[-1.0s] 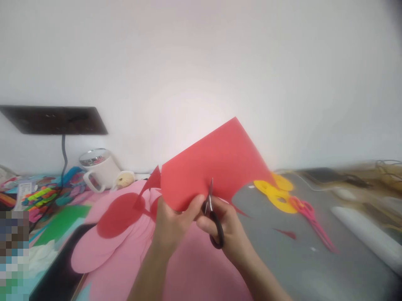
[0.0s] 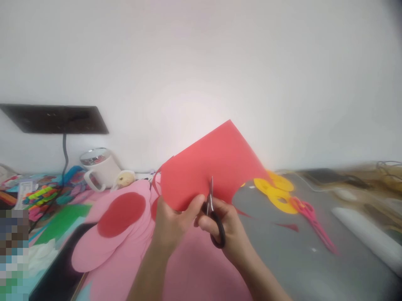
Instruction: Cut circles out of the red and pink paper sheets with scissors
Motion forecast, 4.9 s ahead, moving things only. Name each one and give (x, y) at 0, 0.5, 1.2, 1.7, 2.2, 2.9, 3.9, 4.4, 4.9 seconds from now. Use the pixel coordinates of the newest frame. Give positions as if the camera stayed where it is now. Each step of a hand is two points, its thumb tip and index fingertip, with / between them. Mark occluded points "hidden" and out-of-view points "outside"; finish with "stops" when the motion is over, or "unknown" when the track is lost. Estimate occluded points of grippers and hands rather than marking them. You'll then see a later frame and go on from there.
red paper sheet: (205, 168) (204, 169) (203, 170) (207, 170) (206, 171) (205, 172) (206, 172) (204, 175) (204, 178)
left hand: (202, 196)/(194, 216) (199, 196)/(192, 213) (201, 193)/(197, 208) (201, 194)/(197, 204) (198, 193)/(194, 197) (198, 195)/(195, 202) (200, 196)/(199, 206) (196, 194)/(194, 204) (198, 193)/(196, 195)
right hand: (195, 216)/(206, 222) (194, 218)/(203, 226) (193, 220)/(201, 225) (194, 218)/(202, 219) (194, 220)/(204, 224) (194, 219)/(201, 220) (196, 218)/(206, 223) (198, 219)/(197, 217) (194, 218)/(202, 217)

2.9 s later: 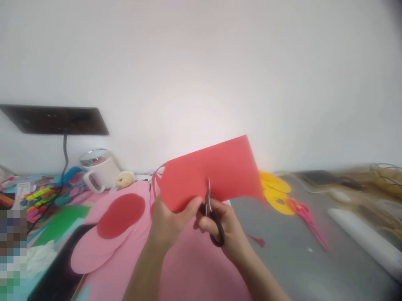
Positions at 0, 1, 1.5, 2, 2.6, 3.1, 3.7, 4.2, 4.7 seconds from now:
red paper sheet: (205, 173) (206, 173) (204, 177) (204, 180) (202, 181) (200, 180) (198, 181) (200, 183) (197, 184)
right hand: (194, 219)/(201, 221) (196, 219)/(206, 223) (198, 219)/(197, 218) (194, 219)/(201, 218) (194, 218)/(201, 218) (195, 221)/(201, 220) (194, 222)/(196, 218) (195, 217)/(199, 212) (195, 219)/(199, 218)

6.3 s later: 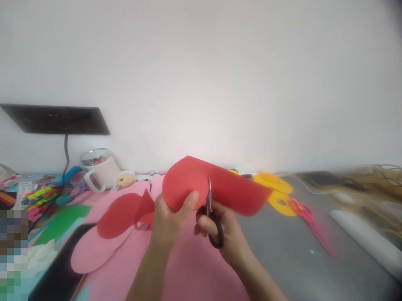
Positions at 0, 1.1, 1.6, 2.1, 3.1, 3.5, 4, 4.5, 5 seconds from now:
red paper sheet: (196, 183) (193, 187) (191, 187) (191, 186) (189, 186) (189, 185) (188, 184) (187, 182) (187, 188)
left hand: (198, 193)/(196, 210) (200, 196)/(198, 199) (199, 196)/(190, 194) (198, 195)/(189, 196) (198, 195)/(198, 204) (196, 196)/(196, 209) (195, 195)/(188, 209) (193, 191)/(185, 207) (200, 196)/(198, 207)
right hand: (194, 219)/(203, 224) (191, 220)/(201, 216) (190, 220)/(202, 218) (192, 218)/(203, 220) (196, 220)/(203, 221) (197, 221)/(202, 220) (197, 222)/(200, 215) (196, 222)/(198, 215) (191, 222)/(201, 219)

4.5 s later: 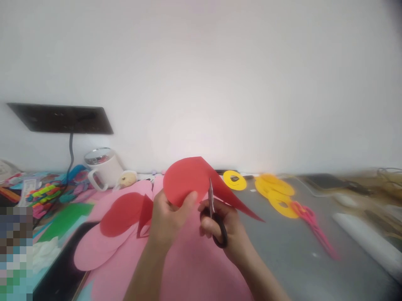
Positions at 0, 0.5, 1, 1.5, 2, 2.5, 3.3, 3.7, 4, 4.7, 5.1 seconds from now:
red paper sheet: (190, 181) (190, 187) (190, 189) (190, 189) (190, 189) (190, 188) (188, 186) (186, 186) (187, 188) (190, 190) (189, 190)
left hand: (196, 191)/(188, 206) (203, 196)/(201, 207) (202, 198)/(197, 199) (202, 197)/(197, 199) (203, 198)/(200, 204) (202, 198)/(198, 212) (201, 197)/(200, 206) (198, 192)/(193, 207) (197, 193)/(193, 206) (202, 197)/(196, 204) (202, 197)/(199, 206)
right hand: (199, 221)/(200, 215) (194, 222)/(204, 219) (194, 218)/(206, 217) (193, 218)/(202, 215) (195, 218)/(204, 218) (197, 220)/(206, 221) (200, 223)/(206, 220) (193, 222)/(200, 217) (196, 225)/(204, 219) (196, 219)/(198, 201) (194, 221)/(198, 205)

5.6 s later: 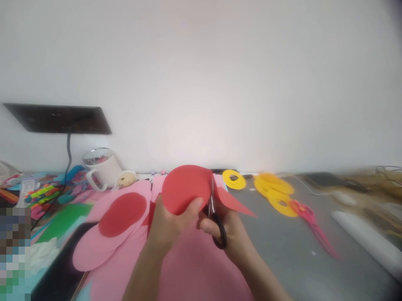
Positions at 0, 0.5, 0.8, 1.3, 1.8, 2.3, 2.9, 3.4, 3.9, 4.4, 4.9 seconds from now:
left hand: (200, 196)/(197, 206) (197, 196)/(195, 206) (196, 195)/(193, 206) (194, 195)/(186, 212) (192, 190)/(185, 206) (198, 197)/(195, 211) (199, 197)/(194, 212) (197, 196)/(194, 211) (196, 196)/(194, 206) (195, 195)/(191, 207) (192, 190)/(185, 205)
right hand: (193, 218)/(198, 210) (191, 218)/(201, 217) (191, 220)/(203, 222) (197, 225)/(201, 216) (194, 229)/(197, 217) (193, 217)/(202, 215) (193, 217)/(206, 218) (192, 218)/(205, 219) (193, 222)/(204, 224) (195, 226)/(204, 224) (193, 226)/(198, 217)

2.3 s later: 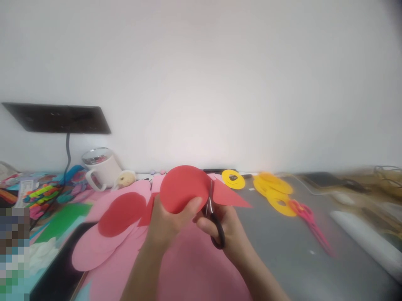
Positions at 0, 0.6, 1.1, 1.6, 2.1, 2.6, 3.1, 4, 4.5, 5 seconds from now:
left hand: (197, 197)/(194, 211) (198, 196)/(194, 212) (197, 196)/(193, 210) (196, 196)/(194, 206) (195, 195)/(191, 207) (191, 190)/(185, 205) (196, 197)/(193, 208) (195, 195)/(189, 204) (192, 193)/(186, 203) (188, 190)/(176, 204)
right hand: (192, 217)/(202, 215) (192, 217)/(205, 218) (192, 218)/(204, 219) (192, 222)/(203, 223) (195, 225)/(204, 223) (192, 225)/(198, 217) (192, 220)/(212, 225) (196, 224)/(205, 225) (201, 226)/(203, 218) (197, 225)/(198, 216)

